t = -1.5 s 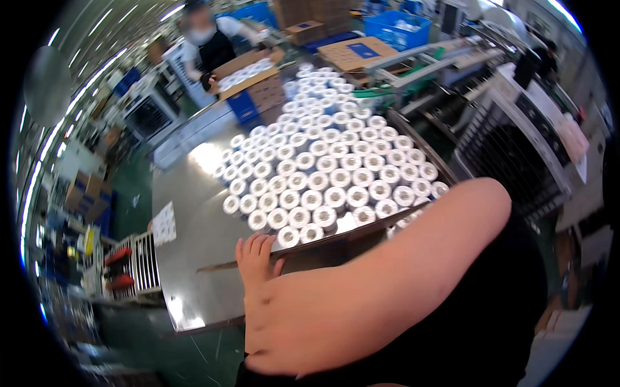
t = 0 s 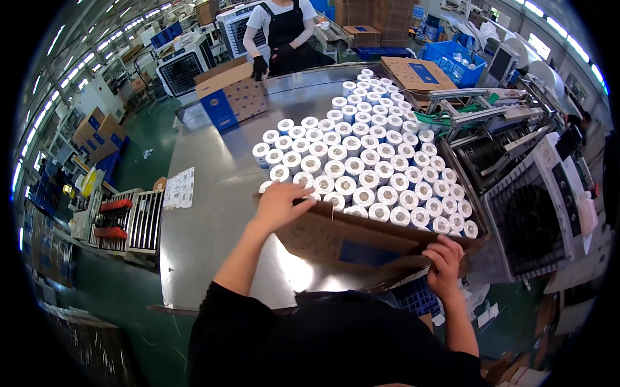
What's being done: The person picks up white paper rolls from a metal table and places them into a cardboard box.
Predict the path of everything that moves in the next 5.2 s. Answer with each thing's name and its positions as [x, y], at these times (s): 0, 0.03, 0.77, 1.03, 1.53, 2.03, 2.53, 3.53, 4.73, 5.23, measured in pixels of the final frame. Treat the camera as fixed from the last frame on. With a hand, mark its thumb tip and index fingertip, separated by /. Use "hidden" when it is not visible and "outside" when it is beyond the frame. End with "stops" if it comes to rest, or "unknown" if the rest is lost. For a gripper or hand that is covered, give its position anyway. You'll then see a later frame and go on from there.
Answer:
brown cardboard box with blue print: [354, 247] [355, 251] [334, 249] [339, 243] [336, 248] [333, 251] [274, 258] [328, 260] [315, 269] [316, 292]
left hand: [309, 205]/[304, 197] [306, 210]/[298, 204] [277, 302]/[263, 289] [293, 280]/[275, 267] [306, 292]/[297, 288] [299, 195]/[293, 182] [206, 249]/[205, 239] [264, 264]/[255, 256] [286, 241]/[280, 218] [322, 246]/[318, 248]
right hand: [433, 263]/[427, 253] [434, 264]/[427, 260] [385, 229]/[383, 219] [385, 235]/[411, 201] [384, 240]/[405, 204] [386, 242]/[391, 219] [349, 260]/[345, 260] [322, 253]/[329, 236] [367, 264]/[367, 252] [374, 270]/[374, 257]

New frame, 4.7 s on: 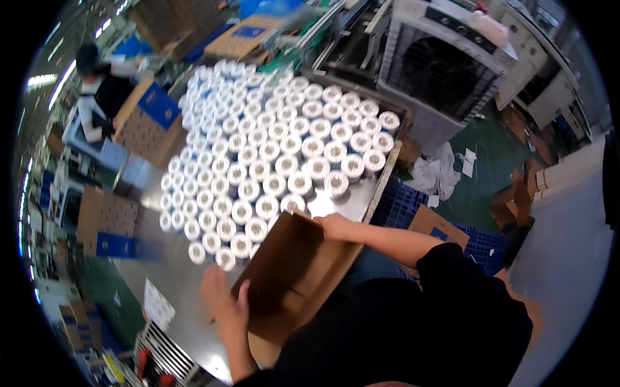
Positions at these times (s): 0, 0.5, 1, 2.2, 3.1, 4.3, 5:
brown cardboard box with blue print: [291, 276] [309, 291] [303, 283] [303, 283] [282, 308] [285, 292] [285, 292]
pair of white paper rolls: hidden [270, 230] [273, 230] [282, 317] [259, 308] stops
pair of white paper rolls: hidden [293, 194] [303, 195] [277, 284] [288, 288] [266, 294] [266, 294]
pair of white paper rolls: hidden hidden hidden hidden hidden [253, 252] [299, 266]
pair of white paper rolls: hidden hidden hidden [266, 186] [266, 186] [291, 187] [272, 175]
left hand: [242, 284]/[219, 273] [279, 250]/[279, 253] [285, 235]/[275, 226] [289, 314]/[284, 311] [243, 294]/[228, 281] [261, 256]/[253, 249] [293, 266]/[292, 261]
right hand: [325, 233]/[317, 223] [334, 235]/[325, 224] [309, 204]/[317, 183] [308, 288]/[292, 291] [298, 287]/[283, 280] [293, 197]/[299, 174] [290, 172]/[275, 147]

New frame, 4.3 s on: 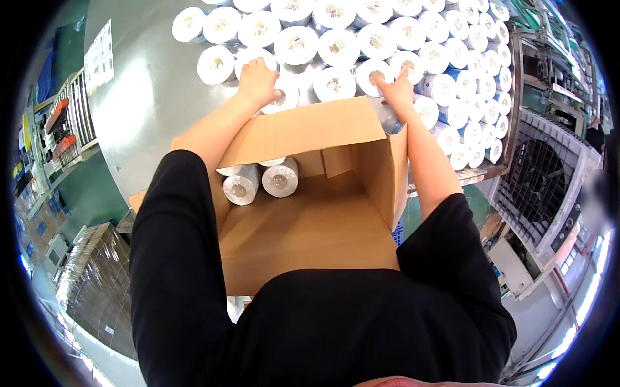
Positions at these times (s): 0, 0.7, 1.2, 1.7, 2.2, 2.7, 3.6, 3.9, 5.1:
pair of white paper rolls: [267, 80] [323, 182] [290, 163] [290, 169] [290, 169] [290, 169] [290, 169] [290, 169] hidden
pair of white paper rolls: [389, 73] [489, 158] [324, 161] [327, 164] [327, 164] [327, 164] [327, 164] [327, 164] hidden
pair of white paper rolls: hidden hidden [273, 36] [275, 36] [266, 41] [216, 225] [203, 199] stops
pair of white paper rolls: hidden [379, 49] [379, 49] [383, 42] [391, 52] [313, 221] [237, 190] stops
pair of white paper rolls: hidden hidden hidden hidden hidden hidden [214, 50] [207, 58] [299, 334]
pair of white paper rolls: hidden hidden hidden hidden hidden hidden [337, 64] [336, 64] [311, 188]
left hand: [274, 95]/[272, 78] [319, 178]/[319, 165] [296, 176]/[294, 170] [286, 48]/[278, 26] [278, 40]/[267, 28] [191, 230]/[190, 213] [217, 58]/[231, 41] [213, 49]/[213, 35] [352, 159]/[359, 144]
right hand: [379, 81]/[408, 70] [503, 201]/[531, 158] [336, 182]/[333, 162] [378, 54]/[405, 46] [393, 60]/[409, 42] [372, 244]/[352, 206] [335, 85]/[340, 60] [327, 82]/[332, 64] [369, 174]/[372, 163]

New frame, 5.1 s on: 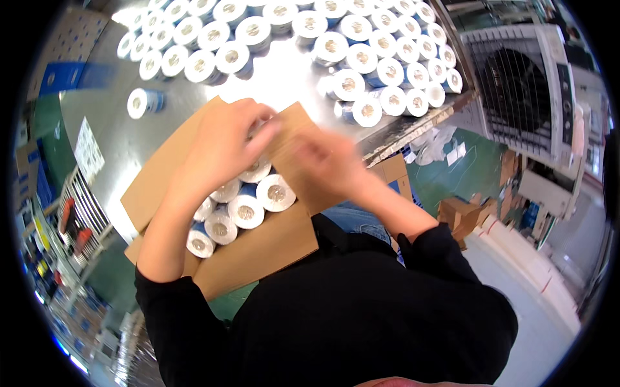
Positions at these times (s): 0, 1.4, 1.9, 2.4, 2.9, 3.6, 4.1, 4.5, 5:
pair of white paper rolls: hidden [222, 211] [196, 239] stops
pair of white paper rolls: hidden hidden [210, 73] [186, 67] [142, 184] [220, 208] [235, 185] [233, 199] [224, 201]
pair of white paper rolls: hidden [340, 60] [340, 60] [336, 57] [347, 76] [230, 169] [242, 203] [258, 188] [240, 224]
left hand: [272, 138]/[274, 124] [177, 265]/[170, 249] [140, 153]/[135, 135] [195, 75]/[189, 62] [118, 186]/[122, 171] [212, 206]/[210, 194] [252, 197]/[247, 169] [256, 218]/[238, 172] [239, 211]/[232, 191]
right hand: [308, 148]/[307, 139] [268, 238]/[247, 214] [193, 231]/[186, 215] [321, 69]/[349, 68] [340, 83]/[355, 72] [305, 180]/[294, 84] [295, 202]/[252, 152] [313, 192]/[272, 132] [289, 214]/[242, 182]

